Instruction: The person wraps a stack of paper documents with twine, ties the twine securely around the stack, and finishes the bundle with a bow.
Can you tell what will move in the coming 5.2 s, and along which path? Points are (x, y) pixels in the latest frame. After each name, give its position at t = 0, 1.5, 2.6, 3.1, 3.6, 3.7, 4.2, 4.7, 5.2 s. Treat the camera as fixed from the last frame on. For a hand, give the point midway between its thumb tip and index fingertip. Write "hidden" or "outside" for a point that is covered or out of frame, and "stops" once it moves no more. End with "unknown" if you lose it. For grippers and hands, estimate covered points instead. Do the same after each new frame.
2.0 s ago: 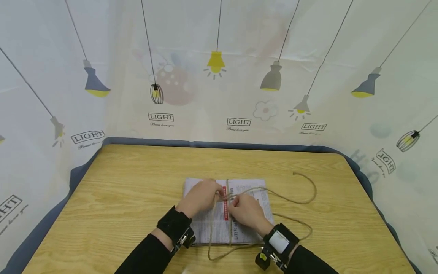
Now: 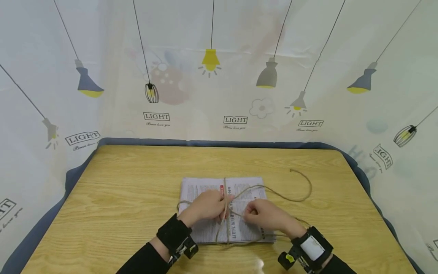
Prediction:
left hand: (230, 204) (237, 219) (248, 216) (252, 224) (240, 227) (240, 229) (238, 238) (237, 239) (245, 226)
right hand: (245, 213) (244, 224) (250, 197) (248, 193) (260, 179) (261, 176) (250, 176) (247, 179) (255, 176)

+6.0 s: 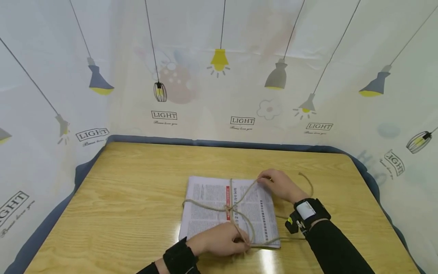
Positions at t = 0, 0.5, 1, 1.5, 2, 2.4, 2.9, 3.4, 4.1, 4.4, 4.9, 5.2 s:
stack of newspapers: (229, 210) (229, 206) (233, 202) stops
length of brown twine: (231, 209) (232, 201) (235, 196) stops
left hand: (249, 243) (236, 236) (219, 215) (205, 208) (176, 208) (170, 220) (207, 208) (207, 206) (210, 208) (208, 203) (189, 194) (169, 189)
right hand: (256, 179) (264, 182) (270, 197) (273, 183) (283, 180) (279, 183) (264, 183) (264, 195) (265, 206) (259, 211) (270, 203) (277, 203)

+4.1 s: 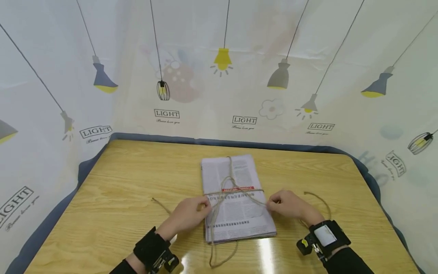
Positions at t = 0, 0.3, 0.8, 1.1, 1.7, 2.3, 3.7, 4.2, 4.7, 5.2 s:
stack of newspapers: (235, 196) (233, 198) (233, 199) (233, 199) (233, 199) (233, 199) (235, 205) (232, 204) stops
left hand: (212, 206) (209, 201) (191, 192) (171, 186) (174, 196) (202, 192) (165, 197) (162, 200) (164, 196) (167, 197)
right hand: (266, 205) (260, 209) (271, 202) (278, 202) (266, 199) (262, 202) (263, 194) (259, 191) (261, 197) (278, 201)

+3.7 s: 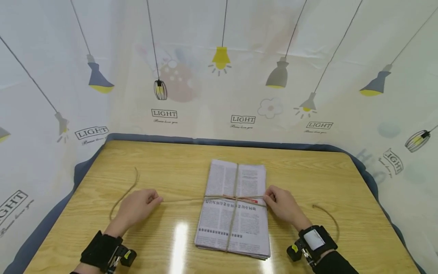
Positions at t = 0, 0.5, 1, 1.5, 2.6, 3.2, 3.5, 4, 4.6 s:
left hand: (163, 199) (161, 202) (163, 197) (166, 198) (183, 205) (177, 196) (174, 193) (168, 188) (161, 177)
right hand: (262, 194) (259, 190) (261, 196) (277, 200) (286, 172) (260, 158) (230, 161) (220, 184) (224, 185)

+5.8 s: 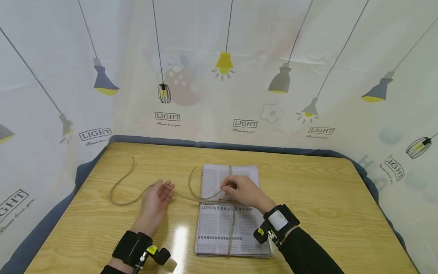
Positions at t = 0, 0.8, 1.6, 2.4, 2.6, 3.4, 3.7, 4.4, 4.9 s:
left hand: (168, 178) (188, 159) (231, 180) (233, 184) (234, 184) (235, 188) (233, 189) stops
right hand: (223, 186) (226, 187) (232, 182) (247, 185) (248, 185) (238, 188) (239, 188) (240, 185) (247, 189)

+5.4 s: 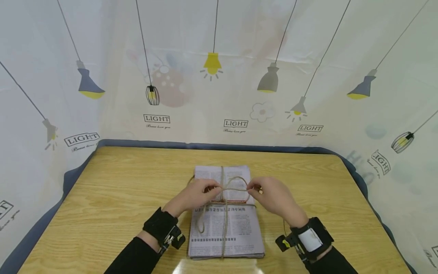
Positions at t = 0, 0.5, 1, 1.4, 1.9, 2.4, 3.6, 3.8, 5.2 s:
left hand: (221, 187) (211, 185) (205, 189) (188, 187) (167, 191) (143, 194) (133, 193) (136, 193) (184, 198)
right hand: (246, 189) (252, 186) (260, 187) (270, 186) (280, 189) (303, 195) (323, 202) (318, 202) (261, 203)

